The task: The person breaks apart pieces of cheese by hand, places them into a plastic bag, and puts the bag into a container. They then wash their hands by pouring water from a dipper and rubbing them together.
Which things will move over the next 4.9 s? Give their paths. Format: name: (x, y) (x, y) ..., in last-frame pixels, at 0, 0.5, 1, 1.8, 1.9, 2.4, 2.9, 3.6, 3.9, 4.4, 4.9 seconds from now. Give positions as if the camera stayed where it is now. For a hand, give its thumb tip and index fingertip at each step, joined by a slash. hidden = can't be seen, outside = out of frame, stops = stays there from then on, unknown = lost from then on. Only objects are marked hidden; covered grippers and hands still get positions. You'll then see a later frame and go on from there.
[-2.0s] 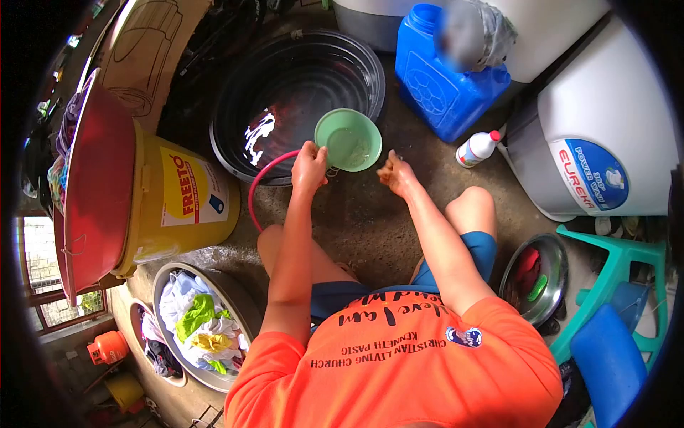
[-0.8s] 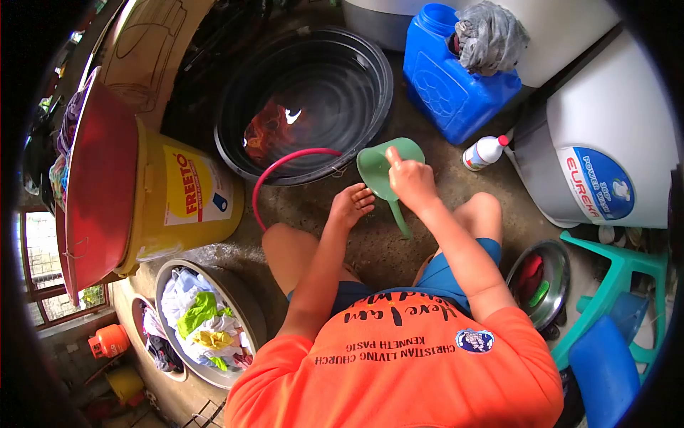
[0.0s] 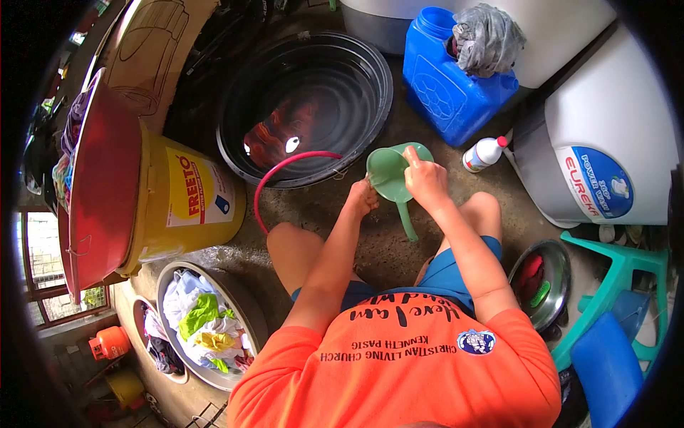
green plastic dipper: (395, 174) (384, 178) (378, 173) (342, 162) (340, 160) (317, 203) stops
left hand: (373, 175)/(374, 183) (366, 174)/(374, 178) (368, 183)/(365, 189) (367, 189)/(371, 194) (369, 189)/(371, 192) (369, 178)/(379, 182) (379, 175)/(388, 185) (372, 167)/(371, 167) (374, 167)/(367, 164) (377, 174)/(373, 168) (352, 178)/(356, 175)
right hand: (411, 167)/(407, 151) (403, 165)/(399, 154) (405, 160)/(401, 149) (363, 159)/(370, 156) (360, 160)/(368, 155) (377, 172)/(377, 168) (376, 187)/(382, 181) (363, 192)/(358, 186) (365, 176)/(359, 178) (344, 193)/(337, 190) (336, 204)/(336, 198)

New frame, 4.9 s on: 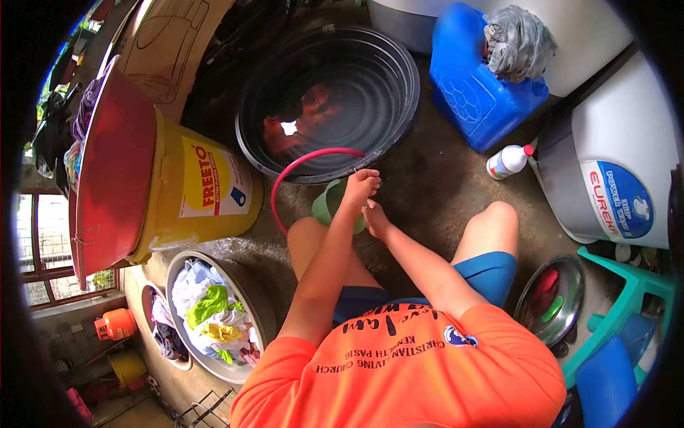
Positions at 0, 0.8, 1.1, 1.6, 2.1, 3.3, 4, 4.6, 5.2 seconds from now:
green plastic dipper: (336, 205) (378, 196) (400, 180) (415, 165) (390, 123) (385, 53) hidden hidden hidden
left hand: (374, 178)/(378, 175) (387, 201)/(393, 198) (404, 223)/(403, 204) (416, 215)/(414, 208) (391, 173)/(377, 176) (371, 111)/(368, 135) outside/(327, 381) unknown
right hand: (356, 204)/(356, 197) (392, 212)/(394, 220) (413, 203)/(416, 215) (419, 195)/(420, 212) (429, 200)/(437, 206) (454, 174)/(453, 169) (426, 169)/(404, 171) (291, 314)/(291, 305) outside

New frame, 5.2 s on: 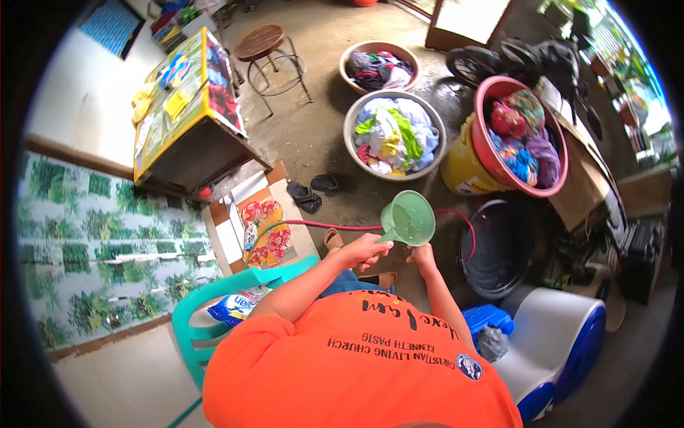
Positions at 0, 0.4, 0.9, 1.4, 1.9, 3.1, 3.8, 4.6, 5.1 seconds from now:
green plastic dipper: (407, 219) (307, 162) (264, 122) (253, 74) (244, 38) (257, 37) stops
left hand: (394, 243)/(384, 254) (301, 192)/(301, 204) (252, 143)/(254, 155) (240, 84)/(242, 93) (235, 45)/(235, 52) (256, 40)/(254, 42) (259, 37)/(261, 41) outside outside
right hand: (412, 239)/(409, 245) (331, 159)/(330, 158) (268, 134)/(271, 134) (256, 90)/(257, 91) (246, 47)/(246, 48) (253, 38)/(255, 43) (255, 40)/(257, 45) outside outside

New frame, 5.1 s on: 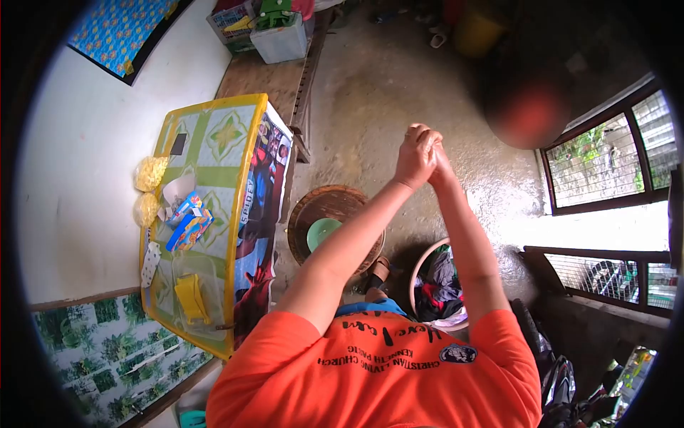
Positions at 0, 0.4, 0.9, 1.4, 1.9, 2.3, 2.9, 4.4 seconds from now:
green plastic dipper: (328, 238) (328, 238) (328, 238) (328, 238) (328, 238) (328, 238) (328, 238) (402, 152)
left hand: (431, 144)/(437, 139) (426, 126)/(394, 118) (431, 134)/(425, 126) (414, 136)/(426, 136) (417, 148)/(424, 140) (417, 187)/(426, 136) (399, 162)/(397, 160) (367, 139)/(367, 142)
right hand: (423, 137)/(414, 132) (406, 137)/(414, 131) (424, 137)/(422, 120) (402, 152)/(396, 130) (402, 151)/(399, 143) (427, 128)/(409, 128) (392, 145)/(395, 160) (424, 139)/(418, 126)

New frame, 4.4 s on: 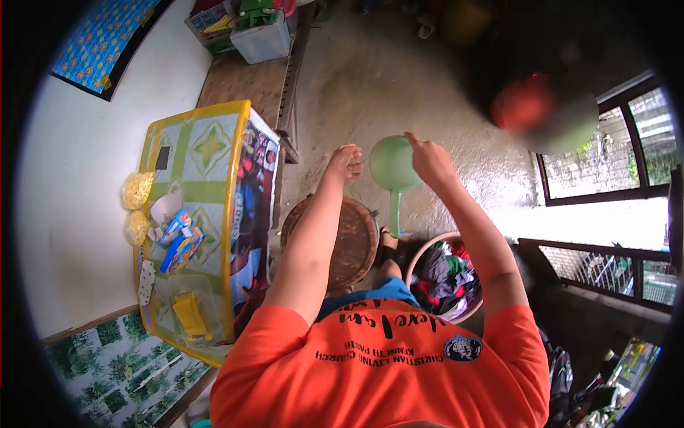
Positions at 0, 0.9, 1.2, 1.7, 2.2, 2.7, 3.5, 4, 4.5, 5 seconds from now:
green plastic dipper: (395, 166) (411, 63) (410, 70) (401, 68) (413, 54) (409, 51) (421, 75) (429, 75) (417, 60) (435, 57)
left hand: (358, 148)/(357, 151) (358, 89)/(360, 92) (348, 87)/(348, 96) (388, 89)/(382, 102) (404, 74)/(405, 84) (394, 73)/(397, 82) (404, 91)/(394, 99) (418, 97)/(405, 97) (405, 78)/(408, 89) (422, 82)/(403, 74)
right hand: (419, 151)/(412, 136) (413, 68)/(411, 65) (426, 82)/(418, 69) (417, 76)/(414, 78) (421, 53)/(408, 58) (421, 68)/(399, 67) (412, 75)/(425, 80) (444, 95)/(432, 96) (441, 74)/(435, 70) (429, 85)/(426, 88)

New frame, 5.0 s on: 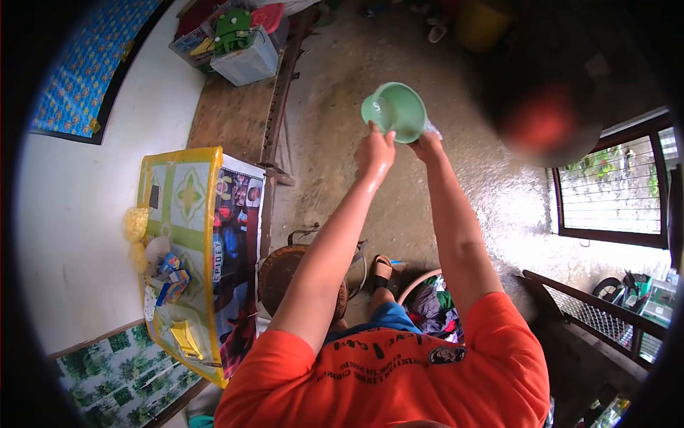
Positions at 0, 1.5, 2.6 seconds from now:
green plastic dipper: (393, 112) (323, 120) (293, 265)
left hand: (391, 134)/(368, 122) (318, 131)/(330, 129) (255, 170)/(260, 170)
right hand: (413, 123)/(410, 127) (352, 135)/(354, 99) (296, 259)/(297, 241)

